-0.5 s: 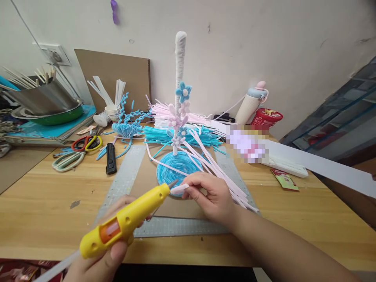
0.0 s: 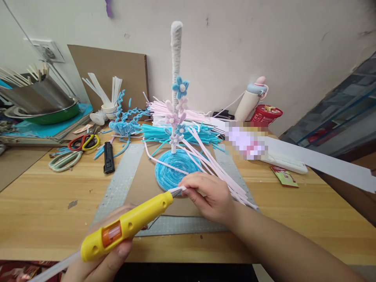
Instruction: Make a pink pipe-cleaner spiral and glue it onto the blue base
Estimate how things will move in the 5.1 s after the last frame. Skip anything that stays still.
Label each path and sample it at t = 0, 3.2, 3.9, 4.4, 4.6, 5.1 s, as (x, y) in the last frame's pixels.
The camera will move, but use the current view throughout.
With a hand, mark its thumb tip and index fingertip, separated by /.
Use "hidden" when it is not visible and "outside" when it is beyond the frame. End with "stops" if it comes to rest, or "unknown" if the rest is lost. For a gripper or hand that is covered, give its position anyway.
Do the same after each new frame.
yellow hot glue gun: (130, 223) (117, 182) stops
pink pipe-cleaner spiral: (178, 190) (190, 171) (186, 173) (186, 184) (185, 188) (185, 193)
bent pink pipe cleaner: (157, 161) (157, 161) (149, 157) (103, 205) (114, 204) (124, 203)
left hand: (123, 237)/(135, 215) (112, 188)/(113, 185) (176, 167)/(177, 172) (158, 199)/(170, 192) (162, 209)/(174, 201) (163, 215)/(173, 212)
right hand: (188, 191)/(181, 193) (199, 172)/(193, 170) (195, 175)/(190, 174) (198, 190)/(189, 186) (199, 194)/(189, 191) (201, 200)/(190, 196)

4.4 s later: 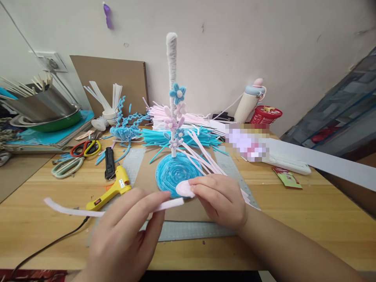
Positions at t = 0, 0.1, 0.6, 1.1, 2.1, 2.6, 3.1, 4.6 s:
pink pipe-cleaner spiral: (186, 189) (185, 193) (184, 198) (184, 199) (182, 202) (181, 204) (181, 202) (177, 207)
bent pink pipe cleaner: (101, 214) (112, 213) (122, 212) (121, 211) (120, 211) (118, 212) (118, 212) (106, 215)
left hand: (158, 205)/(169, 198) (161, 216)/(174, 207) (162, 222)/(172, 219) unknown
right hand: (198, 195)/(189, 191) (199, 199)/(189, 196) (201, 205)/(190, 202) (200, 207)/(190, 203) (201, 211)/(188, 207) (200, 212)/(187, 206) (199, 210)/(187, 206) (182, 206)/(179, 210)

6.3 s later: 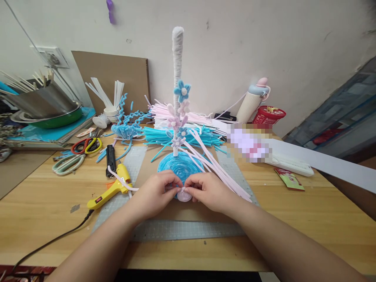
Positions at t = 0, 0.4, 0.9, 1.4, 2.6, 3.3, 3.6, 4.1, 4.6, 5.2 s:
pink pipe-cleaner spiral: (184, 195) (184, 196) (184, 196) (185, 194) (183, 188) (184, 189) (183, 188) (182, 187) (183, 191) (182, 191)
bent pink pipe cleaner: (129, 188) (129, 188) (129, 187) (130, 186) (139, 172) (148, 172) (143, 173) (142, 169) (150, 168) (145, 169)
right hand: (186, 190)/(185, 196) (184, 190)/(183, 194) (185, 190)/(182, 194) (183, 186)/(185, 190) (184, 184)/(185, 186) (187, 193)/(190, 191) (186, 188)/(188, 190) (185, 187)/(187, 189) (184, 189)/(181, 190) (184, 189)/(178, 191)

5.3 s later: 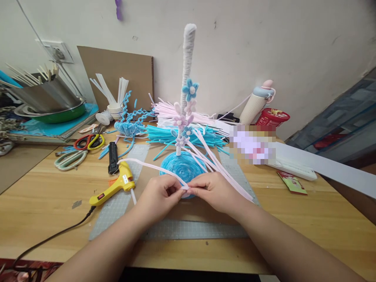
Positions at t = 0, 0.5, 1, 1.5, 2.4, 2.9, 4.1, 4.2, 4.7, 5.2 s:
pink pipe-cleaner spiral: (186, 190) (183, 179) (183, 181) (184, 188) (186, 183) (182, 197) (193, 180) (195, 178) (200, 170) (193, 179)
bent pink pipe cleaner: (152, 166) (171, 139) (164, 142) (130, 181) (152, 162) (97, 213) (153, 232) (167, 238) (206, 239) (198, 243)
left hand: (187, 189)/(181, 197) (190, 186)/(186, 186) (190, 185)/(184, 192) (187, 185)/(186, 187) (165, 222)/(164, 232) (176, 193)/(178, 200) (186, 184)/(181, 188) (190, 184)/(184, 189) (201, 180)/(191, 178) (195, 183)/(184, 188)
right hand: (187, 190)/(182, 193) (188, 177)/(185, 181) (189, 180)/(188, 185) (187, 186)/(186, 192) (193, 181)/(192, 187) (190, 194)/(188, 202) (201, 176)/(198, 181) (203, 174)/(199, 179) (207, 168)/(202, 171) (200, 177)/(199, 182)

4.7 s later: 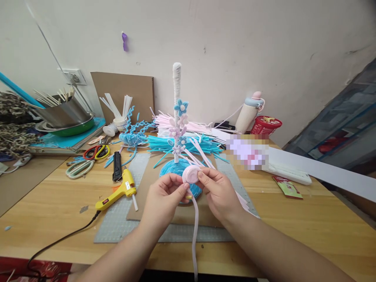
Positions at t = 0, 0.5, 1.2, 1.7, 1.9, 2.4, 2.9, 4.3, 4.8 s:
pink pipe-cleaner spiral: (192, 175) (185, 183) (183, 182) (182, 188) (181, 189) (182, 187) (188, 180) (191, 175) (190, 174)
bent pink pipe cleaner: (195, 235) (188, 237) (174, 239) (164, 245) (162, 248) (161, 243) (185, 237) (196, 186) (198, 190)
left hand: (191, 183)/(185, 182) (186, 186)/(178, 191) (189, 185)/(183, 189) (184, 182)/(183, 185) (181, 183)/(180, 188) (179, 186)/(178, 189) (185, 180)/(183, 179) (196, 181)/(191, 183) (195, 180)/(192, 178)
right hand: (198, 173)/(194, 176) (192, 180)/(190, 186) (190, 182)/(189, 188) (187, 185)/(188, 191) (185, 186)/(186, 193) (186, 184)/(189, 191) (194, 178)/(193, 183) (197, 174)/(194, 177) (196, 175)/(192, 175)

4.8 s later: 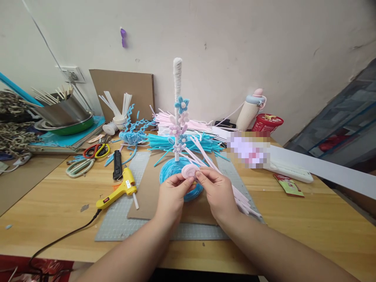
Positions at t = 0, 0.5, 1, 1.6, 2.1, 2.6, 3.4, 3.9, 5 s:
pink pipe-cleaner spiral: (190, 172) (184, 174) (170, 166) (179, 173) (161, 170) (159, 176) (177, 164) (183, 173) (186, 182)
bent pink pipe cleaner: (199, 188) (201, 192) (202, 176) (209, 168) (189, 174) (188, 187) (210, 143) (208, 154) (186, 152)
long pink pipe cleaner: hidden hidden (219, 182) (235, 190) (233, 199) (204, 177) (203, 210) stops
left hand: (196, 178)/(192, 177) (190, 178)/(187, 179) (176, 170)/(175, 171) (186, 176)/(186, 180) (168, 173)/(166, 179) (166, 179)/(162, 184) (185, 168)/(184, 175) (188, 176)/(186, 184) (190, 186)/(185, 191)
right hand: (197, 173)/(193, 174) (198, 169)/(191, 169) (184, 180)/(181, 183) (196, 176)/(192, 175) (206, 158)/(206, 159) (216, 148)/(219, 148) (187, 165)/(184, 171) (189, 173)/(191, 181) (190, 179)/(192, 190)

